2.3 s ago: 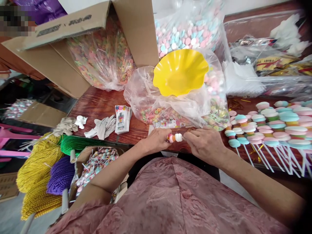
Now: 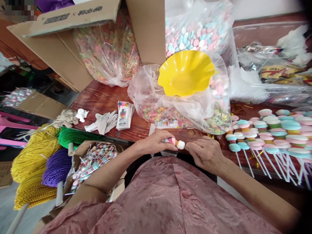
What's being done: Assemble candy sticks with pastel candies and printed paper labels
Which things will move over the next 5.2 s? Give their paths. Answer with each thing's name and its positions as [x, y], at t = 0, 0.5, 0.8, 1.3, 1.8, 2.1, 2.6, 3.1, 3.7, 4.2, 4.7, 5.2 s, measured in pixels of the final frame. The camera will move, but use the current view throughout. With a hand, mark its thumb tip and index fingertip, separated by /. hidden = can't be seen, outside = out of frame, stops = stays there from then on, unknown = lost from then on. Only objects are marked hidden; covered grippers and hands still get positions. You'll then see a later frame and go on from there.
candy stick with white end candy: [176, 143] [177, 138] [175, 139] [174, 138] [173, 138] [171, 138] [171, 137] [169, 138] [168, 138] [168, 139] [170, 140] [171, 137]
clear printed candy wrapper: [167, 140] [169, 134] [167, 134] [165, 132] [163, 132] [162, 132] [162, 130] [161, 131] [161, 131] [159, 134] [164, 139] [167, 137]
left hand: [178, 149]/[173, 148] [172, 142]/[169, 143] [167, 141]/[167, 143] [166, 139]/[166, 142] [166, 141]/[167, 143] [169, 143]/[169, 147] [168, 141]/[166, 145] [162, 140]/[163, 145] [162, 139]/[162, 144] [167, 145]/[167, 149] [165, 143]/[165, 137] [172, 139]/[169, 137]
right hand: [189, 147]/[189, 151] [189, 144]/[188, 144] [185, 145]/[184, 146] [184, 145]/[184, 146] [182, 145]/[180, 147] [181, 147]/[179, 149] [180, 145]/[178, 145] [179, 147]/[177, 146] [179, 147]/[176, 145] [181, 145]/[177, 146] [188, 142]/[182, 142] [188, 139]/[187, 144]

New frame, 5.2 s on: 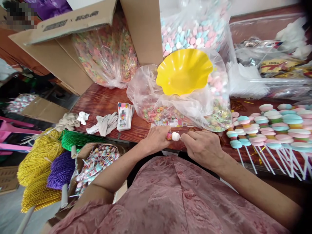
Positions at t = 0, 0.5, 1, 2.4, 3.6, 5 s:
candy stick with white end candy: [171, 136] [173, 138] [170, 136] [180, 138] hidden [178, 144]
clear printed candy wrapper: [167, 136] [169, 139] [169, 136] [179, 142] hidden [174, 148]
left hand: [172, 138]/[169, 136] [173, 141]/[169, 137] [176, 139]/[170, 138] [182, 126]/[182, 134] [174, 142]/[169, 149] [189, 137]/[185, 143]
right hand: [187, 138]/[187, 143] [188, 139]/[187, 142] [191, 130]/[190, 134] [186, 127]/[182, 130] [181, 142]/[177, 138] [211, 132]/[211, 135]

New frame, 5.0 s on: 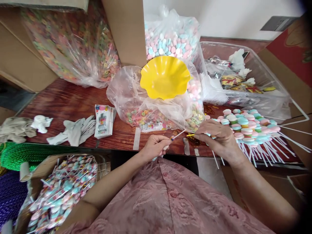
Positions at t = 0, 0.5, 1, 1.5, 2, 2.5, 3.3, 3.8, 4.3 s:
candy stick with white end candy: [164, 148] [157, 145] [157, 145] [160, 146] [159, 149] [158, 155] [156, 167] [160, 166] [156, 127]
clear printed candy wrapper: [161, 152] [156, 150] [155, 150] [157, 150] [157, 153] [155, 157] [150, 166] [154, 163] [154, 122]
gold twist tie: [191, 135] [168, 133] [168, 139] [175, 132] [165, 135] [171, 138] [172, 162] [174, 173] [161, 137]
left hand: [174, 141]/[170, 146] [165, 133]/[166, 137] [166, 135]/[165, 137] [169, 135]/[168, 139] [168, 139]/[166, 144] [171, 140]/[169, 148] [171, 176]/[169, 173] [165, 173]/[163, 169] unknown
right hand: [192, 135]/[192, 137] [173, 137]/[171, 139] [172, 143]/[171, 146] [183, 138]/[182, 138] [169, 141]/[165, 136] [171, 144]/[173, 142] [183, 175]/[172, 172] [177, 170]/[176, 174] [167, 137]/[163, 140]

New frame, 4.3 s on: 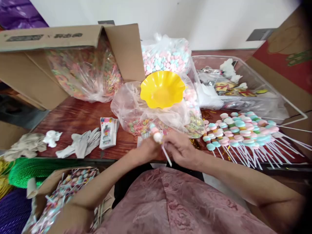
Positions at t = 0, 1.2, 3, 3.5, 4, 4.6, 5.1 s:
candy stick with blue-pink end candy: hidden hidden hidden [173, 135] [170, 137] [167, 138] [166, 139]
clear printed candy wrapper: [153, 135] [153, 135] [165, 135] [159, 137] [158, 137] [158, 138] [158, 139]
right hand: [168, 143]/[164, 147] [151, 159]/[150, 163] unknown

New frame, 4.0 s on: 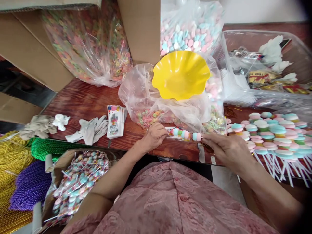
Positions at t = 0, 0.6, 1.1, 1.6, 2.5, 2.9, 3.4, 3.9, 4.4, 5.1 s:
candy stick with blue-pink end candy: [183, 134] [180, 136] [179, 137] [180, 141] [177, 136] [178, 130] [175, 133] [175, 134] [172, 135] [171, 134]
clear printed candy wrapper: [169, 132] [169, 134] [171, 137] [177, 145] [170, 133] [154, 120] [158, 122] [157, 122] [156, 122] [159, 122]
left hand: [168, 133]/[168, 136] [170, 137]/[173, 133] [174, 143]/[175, 135] [177, 154]/[186, 130] [171, 124]/[171, 119] [157, 107]/[158, 118] [167, 114]/[165, 123] [166, 117]/[163, 125] [162, 113]/[168, 126] [167, 115]/[169, 126]
right hand: [207, 140]/[203, 141] [200, 142]/[195, 140] [199, 139]/[193, 138] unknown

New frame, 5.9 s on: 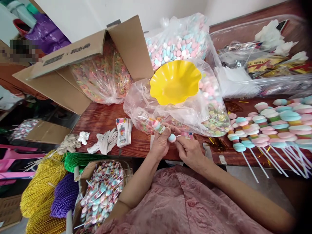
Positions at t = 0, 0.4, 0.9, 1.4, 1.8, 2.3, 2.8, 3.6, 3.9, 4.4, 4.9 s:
clear printed candy wrapper: [153, 124] [150, 129] [148, 130] [147, 129] [149, 129] [150, 128] [150, 129] [146, 127] [147, 129] [154, 132] [153, 133]
left hand: [167, 128]/[169, 130] [146, 116]/[152, 124] [144, 119]/[150, 125] [142, 118]/[150, 126] [147, 119]/[154, 127] [146, 120]/[156, 128] [151, 121]/[159, 132] [155, 126]/[162, 132] [147, 121]/[152, 126] [147, 121]/[154, 129] [147, 122]/[154, 130]
right hand: [177, 141]/[174, 144] [182, 140]/[177, 139] [180, 142]/[176, 143] [180, 141]/[178, 146] [181, 142]/[178, 144] [174, 146]/[174, 151] [179, 144]/[172, 143] [172, 142]/[169, 145] [172, 141]/[169, 143] [179, 138]/[174, 139] [171, 142]/[175, 150]

